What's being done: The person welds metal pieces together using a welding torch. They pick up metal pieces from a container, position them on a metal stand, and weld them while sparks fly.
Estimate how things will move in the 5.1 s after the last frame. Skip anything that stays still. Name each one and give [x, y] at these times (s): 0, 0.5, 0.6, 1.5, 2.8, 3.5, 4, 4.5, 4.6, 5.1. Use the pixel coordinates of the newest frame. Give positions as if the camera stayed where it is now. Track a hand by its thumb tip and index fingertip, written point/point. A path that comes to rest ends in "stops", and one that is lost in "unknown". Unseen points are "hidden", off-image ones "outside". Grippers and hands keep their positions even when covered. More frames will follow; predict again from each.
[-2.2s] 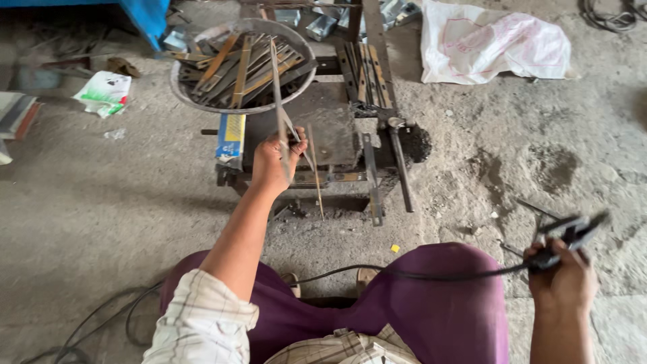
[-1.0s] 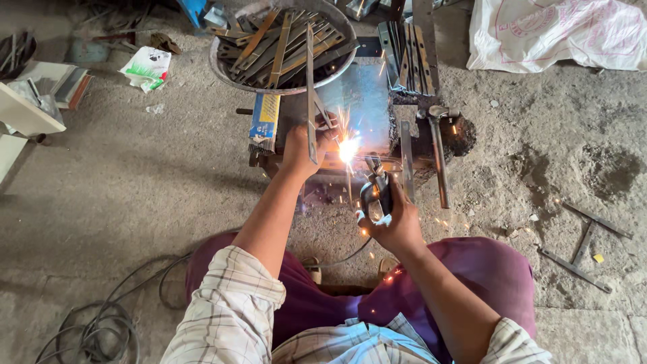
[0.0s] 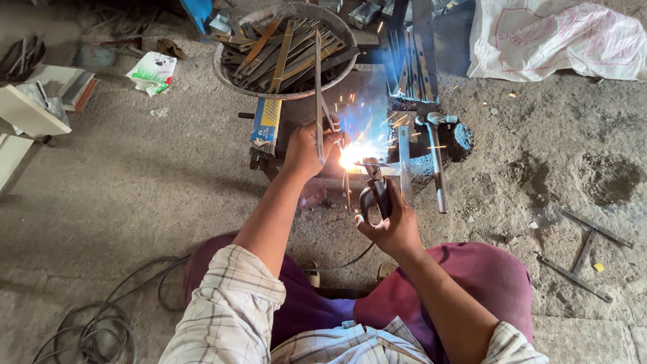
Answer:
black welding electrode holder with cable: [377, 192] [400, 179] [402, 181] [495, 183] [402, 186] [403, 185] [403, 184] [402, 185] [403, 185] [564, 268]
H-shaped welded metal bracket: [331, 121] [326, 118] [325, 120] [370, 106] [326, 115] [327, 112] [328, 113] [325, 113] [326, 112] [296, 146]
left hand: [339, 135]/[337, 126] [336, 133]/[335, 127] [335, 133]/[334, 127] [390, 117]/[382, 111] [349, 134]/[345, 134] [351, 132]/[347, 133] [350, 136]/[348, 132] [350, 131]/[346, 132] [351, 133]/[347, 134] [342, 158]/[353, 147]
right hand: [358, 218]/[378, 181] [375, 204]/[396, 173] [378, 205]/[404, 172] [519, 173]/[492, 170] [387, 214]/[412, 178] [388, 213]/[410, 178] [388, 212]/[410, 178] [388, 213]/[411, 179] [389, 207]/[412, 176] [589, 273]/[554, 265]

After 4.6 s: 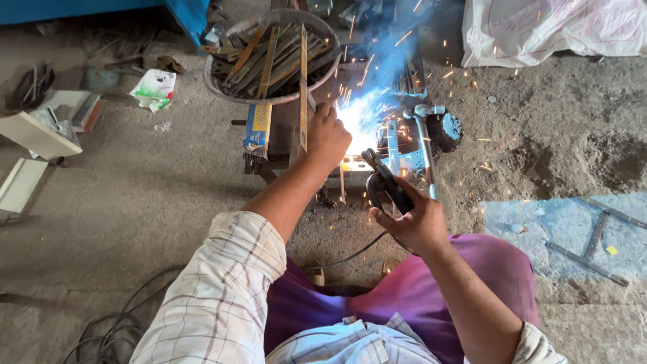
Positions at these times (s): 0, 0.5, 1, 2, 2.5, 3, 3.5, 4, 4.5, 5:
black welding electrode holder with cable: [387, 185] [586, 263] [592, 353] outside [571, 258] [537, 283] hidden hidden hidden [562, 277]
H-shaped welded metal bracket: [321, 117] [293, 153] [540, 169] [582, 199] [603, 214] stops
rusty orange flat metal strip: [247, 53] [247, 53] [247, 53] [247, 53] [247, 53] [247, 53] [247, 53] [258, 58] [248, 81] [349, 198]
gray flat metal strip: hidden hidden hidden hidden hidden hidden hidden hidden [257, 74] [368, 193]
left hand: [338, 137]/[334, 138] [329, 162]/[340, 151] outside [312, 256]/[302, 254] [175, 303]/[165, 293] [203, 284]/[197, 265] [250, 127]/[246, 130] [247, 91]/[236, 90] [251, 114]/[251, 124] [350, 217]/[356, 231]
right hand: [375, 208]/[396, 175] [584, 265]/[548, 258] [578, 350]/[550, 330] outside/[632, 240] [595, 258]/[574, 241] [548, 262]/[540, 280] [515, 148]/[511, 159] [367, 200]/[373, 201] [361, 194]/[362, 198] [363, 204]/[362, 201]

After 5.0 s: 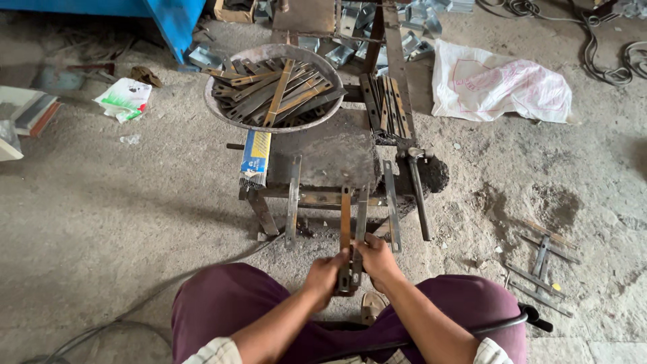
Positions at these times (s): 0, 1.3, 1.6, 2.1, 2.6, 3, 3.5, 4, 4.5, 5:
rusty orange flat metal strip: [345, 235] [299, 197] stops
gray flat metal strip: [360, 231] [360, 221] [357, 222] [361, 223] [377, 216] [406, 209] [395, 205] [394, 204] [395, 203] [398, 208]
left hand: [344, 254]/[348, 268] [300, 220]/[290, 201] [302, 219]/[290, 201] [303, 220]/[291, 201] [286, 198]/[270, 191] [289, 205]/[275, 194] [289, 208]/[278, 197] [289, 208]/[278, 198] [287, 208]/[277, 199] [277, 208]/[269, 199]
right hand: [355, 241]/[352, 238] [365, 247]/[367, 231] [363, 247]/[364, 230] [362, 243]/[367, 228] [377, 233]/[379, 218] [400, 220]/[409, 206] [390, 221]/[401, 207] [390, 220]/[400, 205] [390, 219]/[400, 205] [407, 213]/[416, 207]

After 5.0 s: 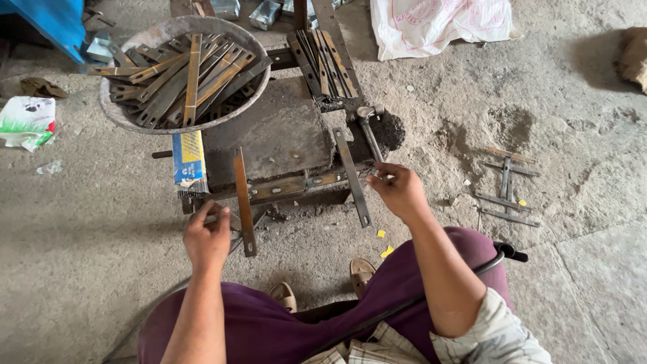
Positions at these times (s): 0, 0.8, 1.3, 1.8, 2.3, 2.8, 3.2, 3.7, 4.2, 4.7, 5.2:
dark slotted metal crossbar strip: hidden hidden hidden [336, 87] [339, 189] [340, 192] [295, 180] [292, 181] [300, 185] [300, 184] [306, 185]
left hand: [227, 211]/[215, 203] [333, 111]/[327, 111] [343, 107]/[338, 115] [298, 79]/[298, 80] [304, 191]/[291, 174] [325, 206]/[331, 196] [300, 186]/[302, 172] [297, 185]/[296, 172] [303, 190]/[306, 178] [304, 190]/[306, 178] [311, 191]/[311, 177]
right hand: [367, 181]/[377, 169] [371, 194]/[377, 194] [375, 194]/[378, 190] [392, 165]/[383, 161] [394, 168]/[371, 178] [398, 175]/[373, 173] [371, 191]/[383, 185] [358, 210]/[372, 211] [358, 209]/[373, 211] [358, 204]/[376, 203] [363, 203]/[381, 203]

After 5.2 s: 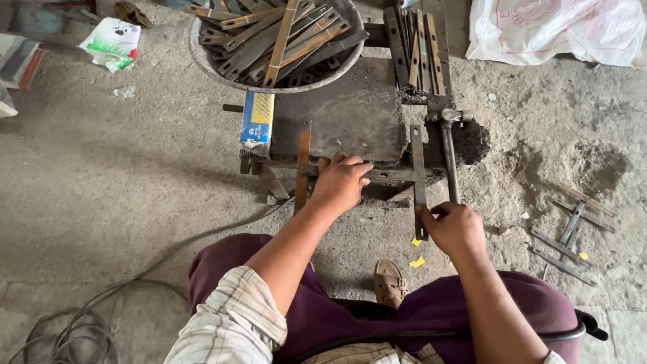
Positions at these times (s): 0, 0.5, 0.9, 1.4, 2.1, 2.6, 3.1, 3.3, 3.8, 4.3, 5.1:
black welding electrode holder with cable: [591, 326] [591, 326] [591, 326] [591, 326] [580, 307] [575, 275] [527, 215] [501, 219] [477, 219] [475, 223] [473, 224]
dark slotted metal crossbar strip: [361, 174] [367, 174] [361, 173] [367, 172] [357, 165] [354, 168] [350, 163] stops
left hand: [365, 182]/[368, 167] [318, 179]/[329, 145] [315, 175]/[330, 143] [320, 178]/[332, 143] [361, 202]/[366, 165] [350, 195]/[361, 166] [354, 201]/[358, 163] [355, 201]/[357, 163] [357, 199]/[358, 160] [356, 197]/[359, 160] [355, 190]/[359, 156]
right hand: [417, 209]/[434, 213] [414, 188]/[415, 158] [407, 188]/[399, 155] [417, 186]/[426, 147] [583, 310]/[540, 324] [588, 273]/[570, 266] [559, 225]/[520, 206] [528, 220]/[494, 210] [455, 238]/[485, 215] stops

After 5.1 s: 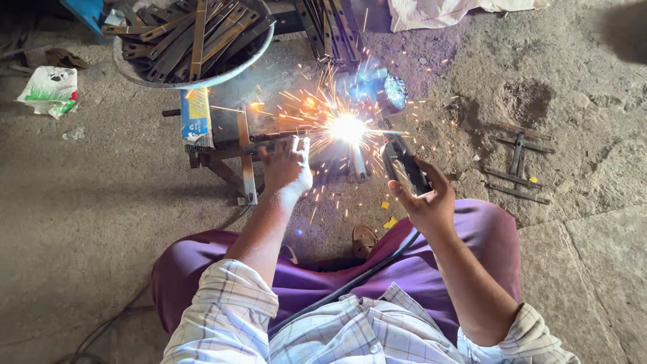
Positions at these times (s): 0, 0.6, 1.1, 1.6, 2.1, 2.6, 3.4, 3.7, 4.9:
black welding electrode holder with cable: [405, 167] [402, 167] [399, 167] [417, 139] [223, 216] [185, 205] [174, 203] [179, 202] [199, 198]
dark slotted metal crossbar strip: [296, 142] [295, 141] [295, 142] [301, 140] [312, 138] [313, 136] [306, 133] [302, 135] [311, 138]
left hand: [308, 168]/[303, 137] [309, 173]/[303, 140] [309, 172]/[302, 138] [309, 175]/[307, 140] [321, 170]/[317, 136] [308, 179]/[321, 143] [289, 176]/[303, 144] [282, 201]/[274, 186] [303, 171]/[314, 145]
right hand: [391, 184]/[414, 160] [389, 187]/[411, 162] [389, 189]/[411, 163] [439, 163]/[424, 153] [294, 234]/[278, 216] [257, 218]/[244, 195] [251, 214]/[235, 193] [252, 214]/[238, 194] [261, 206]/[251, 187]

